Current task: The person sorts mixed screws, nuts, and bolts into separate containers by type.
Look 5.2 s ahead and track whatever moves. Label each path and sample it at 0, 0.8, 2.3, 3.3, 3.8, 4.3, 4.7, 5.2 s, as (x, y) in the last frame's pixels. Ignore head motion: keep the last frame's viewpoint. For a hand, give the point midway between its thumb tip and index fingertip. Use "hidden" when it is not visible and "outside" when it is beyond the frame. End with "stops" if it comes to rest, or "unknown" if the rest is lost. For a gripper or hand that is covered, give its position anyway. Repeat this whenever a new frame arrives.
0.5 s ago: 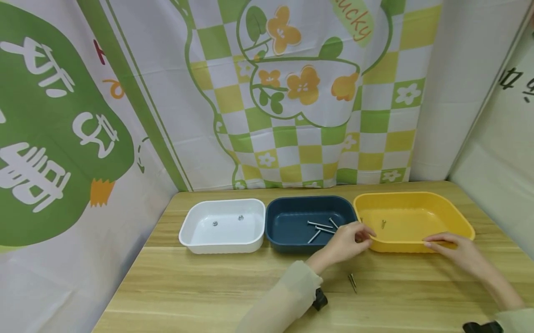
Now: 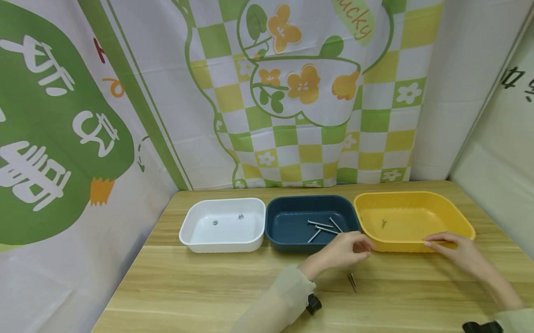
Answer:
shiny brass screw: (354, 280) (354, 280) (354, 280) (360, 278) (363, 278) (363, 278) (364, 278) (368, 275)
left hand: (374, 251) (365, 267) (358, 272) (361, 273) (361, 273) (362, 273) (363, 273) (368, 272)

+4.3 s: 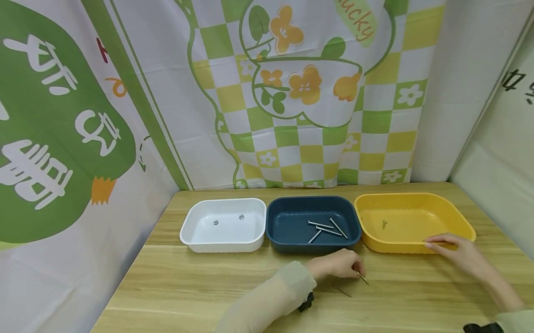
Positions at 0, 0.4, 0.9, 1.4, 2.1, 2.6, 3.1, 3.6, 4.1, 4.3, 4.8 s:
shiny brass screw: (364, 278) (364, 279) (369, 276) (375, 271) (384, 258) (384, 246) (386, 240) (386, 235) (381, 226) (379, 222) (375, 214)
left hand: (362, 274) (364, 274) (368, 272) (375, 268) (383, 255) (383, 245) (384, 237) (384, 233) (383, 234) (383, 235) (382, 245)

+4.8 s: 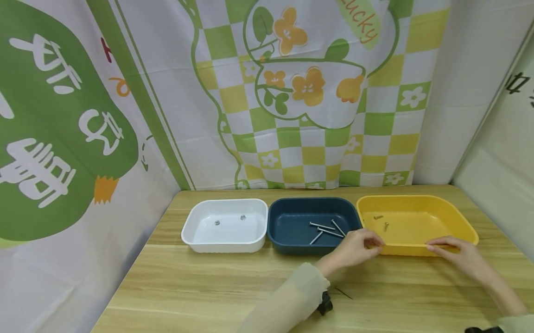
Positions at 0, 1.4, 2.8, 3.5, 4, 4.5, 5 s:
left hand: (384, 247) (363, 276) (348, 292) stops

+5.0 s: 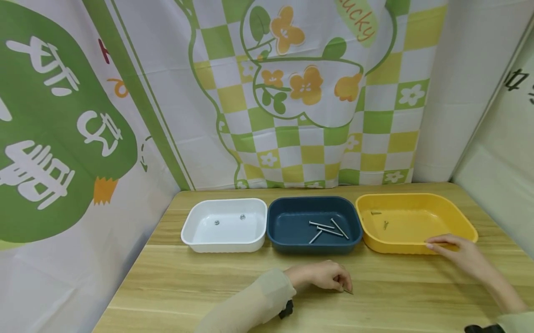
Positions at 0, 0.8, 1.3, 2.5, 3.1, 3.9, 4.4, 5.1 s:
long dark screw: (348, 291) (357, 280) (364, 265) (379, 241) (382, 234) (385, 232) (387, 228) (387, 228)
left hand: (348, 288) (358, 276) (366, 265) (380, 241) (383, 234) (386, 232) (384, 233) (372, 237)

